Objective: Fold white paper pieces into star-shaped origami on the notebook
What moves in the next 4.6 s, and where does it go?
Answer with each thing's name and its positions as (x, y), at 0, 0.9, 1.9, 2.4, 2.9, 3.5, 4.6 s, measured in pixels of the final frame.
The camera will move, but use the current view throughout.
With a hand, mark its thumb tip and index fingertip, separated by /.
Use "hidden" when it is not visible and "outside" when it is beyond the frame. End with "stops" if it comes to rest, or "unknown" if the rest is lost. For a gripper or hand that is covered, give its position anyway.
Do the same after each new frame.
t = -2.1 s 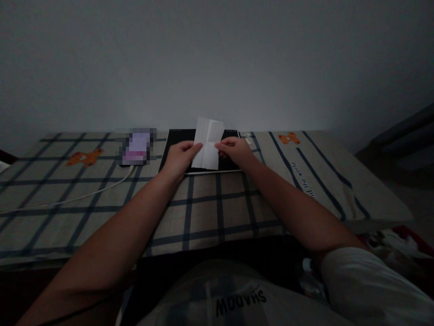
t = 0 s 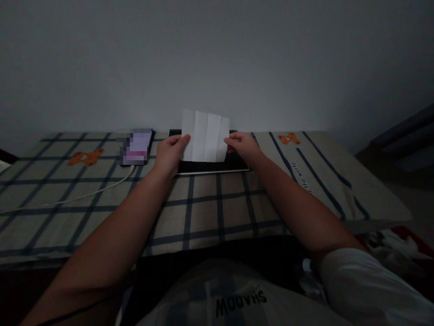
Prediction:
white paper piece: (206, 137) (213, 149) (208, 157) (210, 164) (211, 164) (213, 162) (209, 151)
left hand: (190, 136)/(188, 140) (189, 144)/(190, 140) (210, 153)/(207, 150) (206, 146)/(198, 151) (206, 144)/(197, 153) (203, 141)/(199, 146) (205, 141)/(201, 148)
right hand: (222, 140)/(224, 142) (229, 140)/(227, 138) (212, 142)/(219, 144) (214, 147)/(215, 148) stops

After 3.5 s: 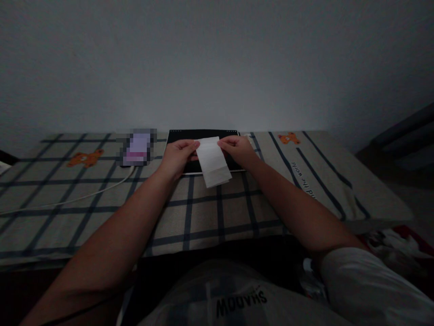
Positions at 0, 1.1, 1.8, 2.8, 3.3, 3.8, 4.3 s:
white paper piece: (213, 162) (209, 151) (208, 155) (211, 161) (213, 156) (208, 152) (210, 150)

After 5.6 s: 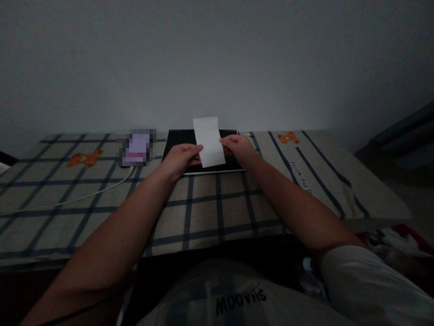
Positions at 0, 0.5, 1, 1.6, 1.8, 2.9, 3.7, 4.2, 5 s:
white paper piece: (209, 142) (206, 139) (206, 137) (209, 133) (209, 134) (214, 134) (206, 143) (206, 153) (208, 160)
left hand: (206, 144)/(202, 152) (201, 144)/(196, 150) (202, 144)/(197, 152) (208, 149)/(201, 152) (207, 149)/(200, 152) (203, 150)/(201, 152) (199, 142)/(196, 144) stops
right hand: (216, 140)/(219, 145) (212, 148)/(215, 149) (212, 145)/(216, 148) (214, 147)/(218, 146) (214, 147)/(218, 147) (218, 140)/(221, 140) (212, 148)/(216, 148) stops

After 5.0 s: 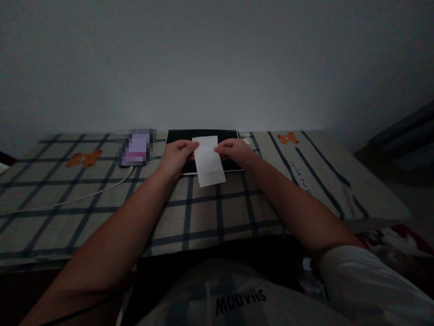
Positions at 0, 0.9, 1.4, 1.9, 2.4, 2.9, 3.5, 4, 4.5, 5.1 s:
white paper piece: (208, 160) (212, 164) (207, 158) (205, 156) (209, 148) (212, 150) (205, 142) (199, 138) (209, 133) (201, 134)
left hand: (202, 143)/(196, 147) (201, 142)/(194, 146) (201, 143)/(194, 149) (199, 139)/(195, 144) (202, 147)/(199, 146) (214, 154)/(210, 142) (216, 158)/(214, 142) (211, 154)/(204, 137) (205, 144)/(206, 139) (198, 144)/(197, 137)
right hand: (211, 151)/(215, 152) (213, 149)/(215, 149) (211, 147)/(214, 148) (211, 151)/(212, 149) (213, 143)/(216, 141) (211, 143)/(214, 141) (209, 142)/(211, 138) (208, 147)/(208, 142) (215, 146)/(216, 143) (216, 149)/(219, 148)

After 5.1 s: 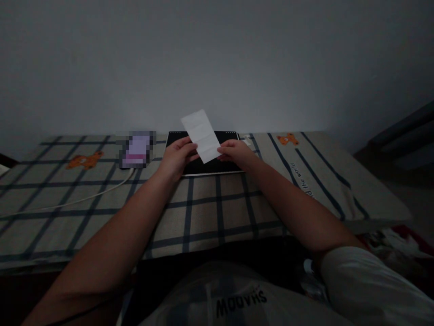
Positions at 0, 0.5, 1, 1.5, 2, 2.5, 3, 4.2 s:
white paper piece: (201, 136) (205, 146) (209, 149) (208, 145) (199, 167) (199, 163) (206, 166) (210, 169)
left hand: (198, 146)/(197, 139) (193, 145)/(188, 144) (196, 147)/(190, 145) (195, 145)/(187, 144) (200, 146)/(204, 160) (209, 155)/(209, 157) (212, 149)/(209, 154) (208, 150)/(203, 154)
right hand: (216, 151)/(219, 150) (220, 147)/(223, 148) (224, 151)/(229, 150) (226, 144)/(229, 142) (219, 154)/(218, 150) (213, 141)/(214, 149) (212, 148)/(215, 152) (211, 151)/(212, 154)

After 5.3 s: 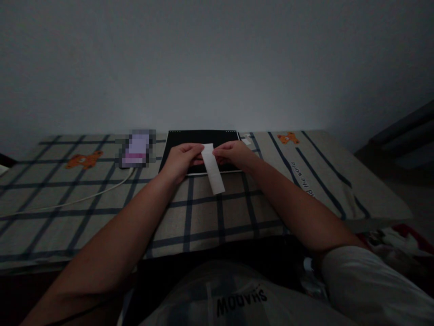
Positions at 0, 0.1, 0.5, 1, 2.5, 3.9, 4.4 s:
white paper piece: (213, 168) (212, 168) (212, 164) (210, 161) (209, 152) (206, 141) (208, 137)

